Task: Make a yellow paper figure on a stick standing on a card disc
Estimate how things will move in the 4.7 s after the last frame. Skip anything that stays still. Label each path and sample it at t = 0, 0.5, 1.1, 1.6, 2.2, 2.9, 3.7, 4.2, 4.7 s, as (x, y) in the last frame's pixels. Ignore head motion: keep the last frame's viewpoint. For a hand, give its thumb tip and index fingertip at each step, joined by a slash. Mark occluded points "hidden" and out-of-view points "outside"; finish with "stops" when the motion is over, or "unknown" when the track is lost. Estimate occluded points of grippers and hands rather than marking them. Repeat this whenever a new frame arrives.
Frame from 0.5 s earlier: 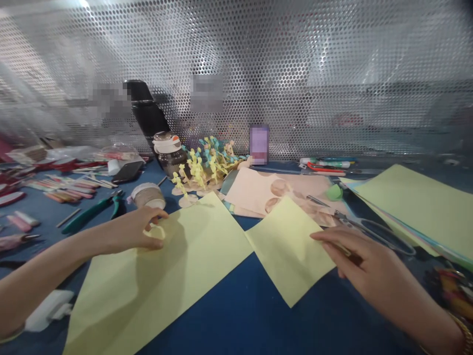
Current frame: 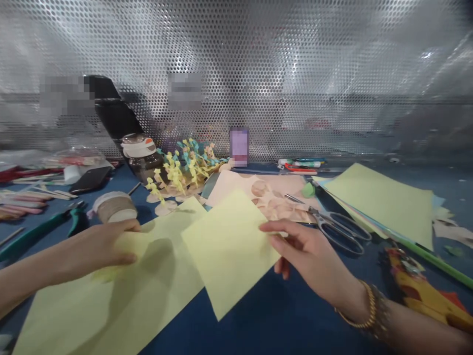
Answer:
large yellow paper square: (231, 251) (213, 252) (211, 243) stops
small yellow paper square: (127, 250) (196, 216) (260, 237) (261, 236) (258, 226) (261, 222) (258, 224) (269, 220) (298, 193)
yellow paper figure on a card disc: (160, 198) (160, 198) (160, 198) (160, 198) (160, 198) (160, 198) (160, 198) (178, 194) (193, 191)
left hand: (138, 247)/(138, 236) (206, 211)/(196, 195) (263, 229)/(258, 228) (261, 230)/(257, 228) (266, 237)/(246, 212) (268, 240)/(247, 211) (273, 251)/(258, 218) unknown
right hand: (268, 237)/(257, 230) (244, 263)/(235, 230) (276, 267)/(267, 252) (273, 267)/(267, 265) (275, 251)/(273, 252) (273, 251)/(272, 253) (272, 251)/(273, 254) (280, 248)/(282, 251) (307, 226)/(308, 227)

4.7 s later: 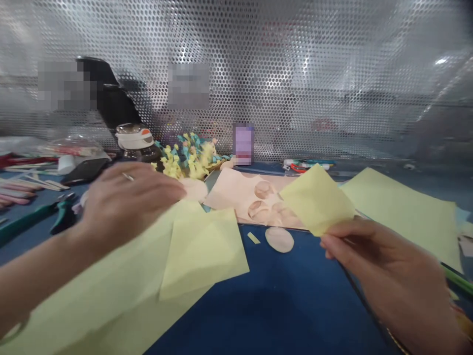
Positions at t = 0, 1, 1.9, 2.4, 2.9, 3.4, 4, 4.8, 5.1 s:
small yellow paper square: (318, 200) (312, 205) (310, 207) (308, 209) (306, 211) (297, 218) (271, 227) stops
yellow paper figure on a card disc: (191, 189) (224, 208) (176, 190) (172, 189) (169, 189) (173, 186) (173, 186) hidden hidden
left hand: (166, 197)/(183, 193) (214, 218)/(223, 219) (189, 189)/(190, 186) unknown
right hand: (324, 241)/(325, 243) (322, 239)/(324, 242) (320, 244)/(321, 244) (317, 244)/(319, 246) (316, 247)/(319, 248) (307, 253)/(309, 255) (281, 263)/(281, 264) stops

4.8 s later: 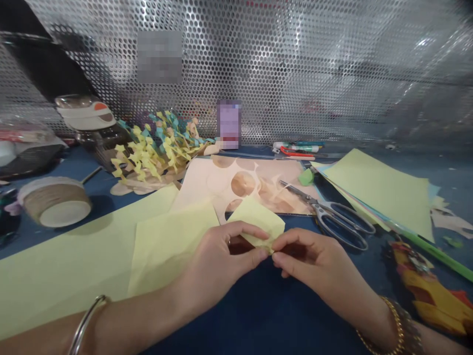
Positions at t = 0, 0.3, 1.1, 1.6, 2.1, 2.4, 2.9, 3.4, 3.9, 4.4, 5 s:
small yellow paper square: (256, 219) (258, 218) (257, 220) (258, 219) (258, 219) (258, 220) (259, 221) (258, 221) (260, 224) (266, 222) (266, 222)
right hand: (273, 257)/(271, 254) (272, 256)/(273, 254) (275, 257)/(272, 256) (277, 256)/(273, 260) (278, 255)/(271, 258) (278, 255)/(273, 258) (278, 258)/(275, 260) (279, 256)/(272, 258) (280, 262)/(275, 264) (280, 258)/(275, 261) (277, 259)/(274, 260)

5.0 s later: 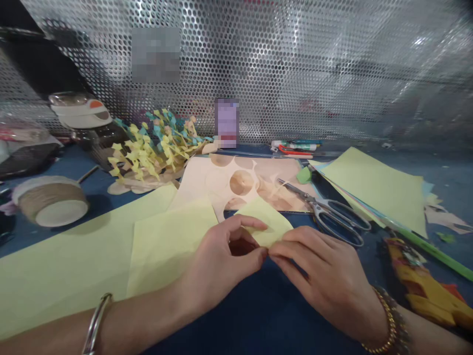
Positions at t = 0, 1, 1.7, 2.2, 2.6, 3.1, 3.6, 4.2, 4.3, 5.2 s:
left hand: (266, 251)/(266, 230) (262, 242)/(257, 222) (267, 250)/(264, 226) (265, 245)/(257, 220) (265, 248)/(259, 222) (267, 250)/(258, 220) (265, 249)/(258, 220) (265, 247)/(257, 219) stops
right hand: (275, 255)/(273, 257) (280, 246)/(284, 241) (272, 254)/(279, 244) (276, 253)/(271, 254) (277, 252)/(269, 253) (275, 250)/(272, 252) (276, 252)/(270, 252) (275, 253)/(271, 255) (275, 253)/(271, 255) (271, 253)/(276, 242)

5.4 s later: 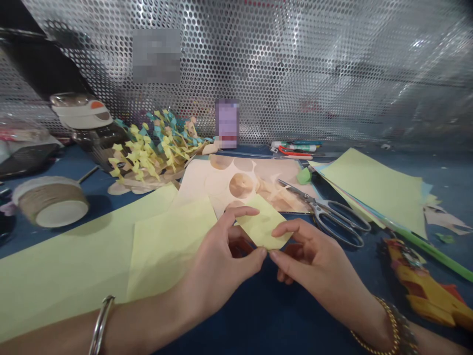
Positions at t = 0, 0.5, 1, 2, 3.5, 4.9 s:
left hand: (264, 249)/(255, 216) (265, 249)/(256, 215) (265, 247)/(255, 215) (263, 246)/(254, 215) (266, 247)/(254, 210) (262, 236)/(250, 205)

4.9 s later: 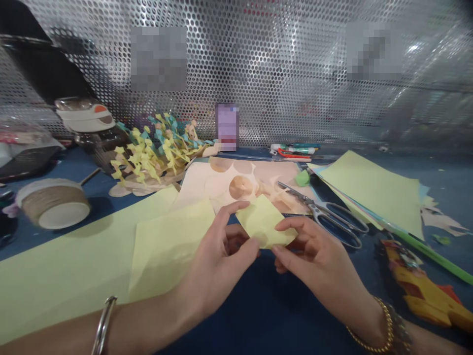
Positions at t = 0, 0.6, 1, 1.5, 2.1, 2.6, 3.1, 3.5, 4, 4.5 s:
left hand: (262, 237)/(249, 207) (263, 242)/(242, 200) (264, 243)/(244, 199) (264, 244)/(242, 199) (265, 243)/(244, 203) (263, 244)/(246, 207) (264, 244)/(249, 207) (265, 241)/(250, 208) (268, 249)/(252, 210) (264, 248)/(250, 208)
right hand: (273, 247)/(277, 232) (275, 244)/(277, 226) (277, 243)/(277, 220) (272, 245)/(276, 217) (273, 246)/(278, 211) (276, 244)/(279, 216) stops

